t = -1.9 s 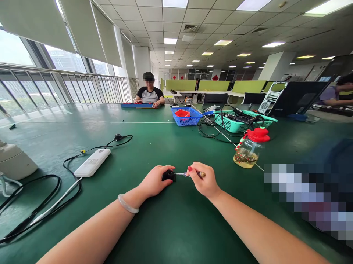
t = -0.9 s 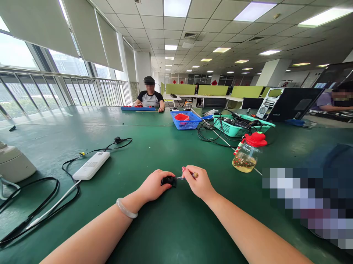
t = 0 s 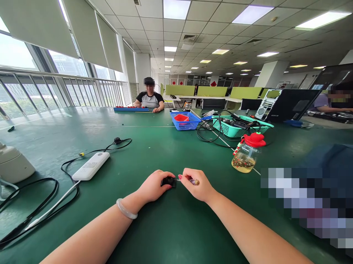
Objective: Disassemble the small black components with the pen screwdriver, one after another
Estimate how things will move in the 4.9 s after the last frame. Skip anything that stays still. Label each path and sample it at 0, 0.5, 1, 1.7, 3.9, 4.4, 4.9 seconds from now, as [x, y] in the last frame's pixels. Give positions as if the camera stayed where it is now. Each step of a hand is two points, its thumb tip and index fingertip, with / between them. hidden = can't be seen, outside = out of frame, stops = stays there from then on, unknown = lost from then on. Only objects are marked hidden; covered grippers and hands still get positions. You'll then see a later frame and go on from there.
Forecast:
clear pen screwdriver: [188, 180] [188, 183] [190, 181] [195, 179] [191, 185] [191, 186] [190, 189]
right hand: [179, 176]/[188, 184] [185, 173]/[190, 188] [187, 169]/[193, 183] [194, 165]/[198, 181] [185, 177]/[196, 188] [184, 178]/[195, 189] [186, 183]/[194, 194]

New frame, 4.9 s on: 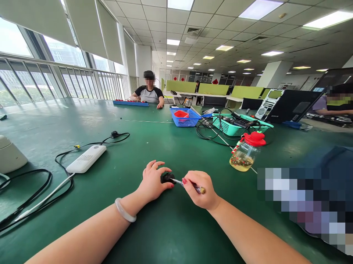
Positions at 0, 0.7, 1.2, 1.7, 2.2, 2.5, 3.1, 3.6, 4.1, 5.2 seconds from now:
clear pen screwdriver: [186, 185] [177, 202] [185, 183] [191, 174] [189, 172] [189, 170] [190, 172] [188, 171] [189, 166] [188, 166]
small black component body: [167, 177] [168, 179] [168, 178] [168, 179] [168, 178] [168, 180] [171, 185] stops
left hand: [171, 185]/[171, 172] [169, 183]/[170, 175] [170, 184]/[172, 175] [170, 184]/[171, 175] [170, 183]/[170, 175] [171, 185]/[171, 177] [174, 191]/[174, 181] stops
right hand: [183, 179]/[191, 191] [168, 204]/[177, 207] [183, 176]/[185, 188] [195, 160]/[193, 175] [189, 162]/[191, 174] [190, 157]/[194, 168] [194, 154]/[195, 168] [192, 159]/[193, 167] [194, 159]/[194, 155] [191, 159]/[195, 148]

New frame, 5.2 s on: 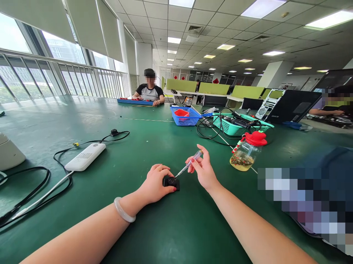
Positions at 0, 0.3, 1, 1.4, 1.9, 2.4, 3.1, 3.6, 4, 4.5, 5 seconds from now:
clear pen screwdriver: [188, 165] [187, 164] [188, 164] [188, 165] [188, 165] [186, 166] [186, 167] [185, 169] [192, 167] [181, 178] [190, 166]
left hand: [174, 189]/[173, 179] [174, 189]/[173, 180] [174, 189]/[173, 180] [174, 189]/[173, 180] [174, 189]/[172, 180] [174, 189]/[172, 179] [174, 188]/[173, 178] [172, 186]/[174, 178] [169, 183]/[174, 172] [170, 183]/[175, 176] [170, 183]/[174, 173]
right hand: [192, 158]/[196, 146] [198, 154]/[195, 147] [198, 153]/[196, 147] [197, 153]/[196, 145] [196, 154]/[195, 146] [194, 156]/[194, 155] [194, 155]/[194, 157] [194, 156]/[193, 157] [199, 155]/[197, 154] [180, 178]/[174, 177] [190, 162]/[191, 162]

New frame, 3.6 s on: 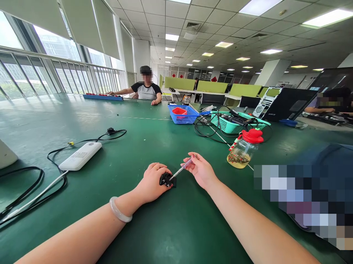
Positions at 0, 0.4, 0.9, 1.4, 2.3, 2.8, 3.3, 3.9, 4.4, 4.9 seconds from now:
clear pen screwdriver: [182, 168] [189, 165] [177, 176] [186, 165] [180, 170] [179, 171] [177, 172] [173, 179] [177, 174] [177, 171]
right hand: [190, 154]/[190, 155] [196, 153]/[194, 152] [176, 177]/[169, 175] [186, 160]/[188, 161] [184, 169]/[180, 162] [181, 168]/[177, 161] [182, 171]/[178, 164] [178, 181]/[172, 177] [179, 176]/[176, 171] [179, 171]/[173, 165]

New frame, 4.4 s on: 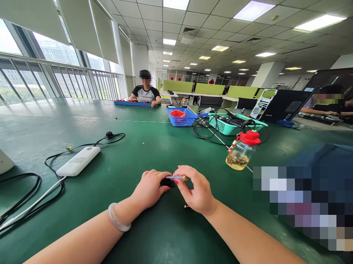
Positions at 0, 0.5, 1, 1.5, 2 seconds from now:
clear pen screwdriver: [175, 177] [176, 175] [191, 168] [200, 183] [200, 177]
left hand: [168, 186]/[172, 177] [167, 186]/[171, 175] [159, 171]/[163, 159] [153, 174]/[161, 172] [182, 201]/[183, 183]
right hand: [178, 180]/[175, 175] [178, 175]/[172, 169] [194, 166]/[196, 154] [188, 164]/[183, 163] [191, 159]/[188, 157]

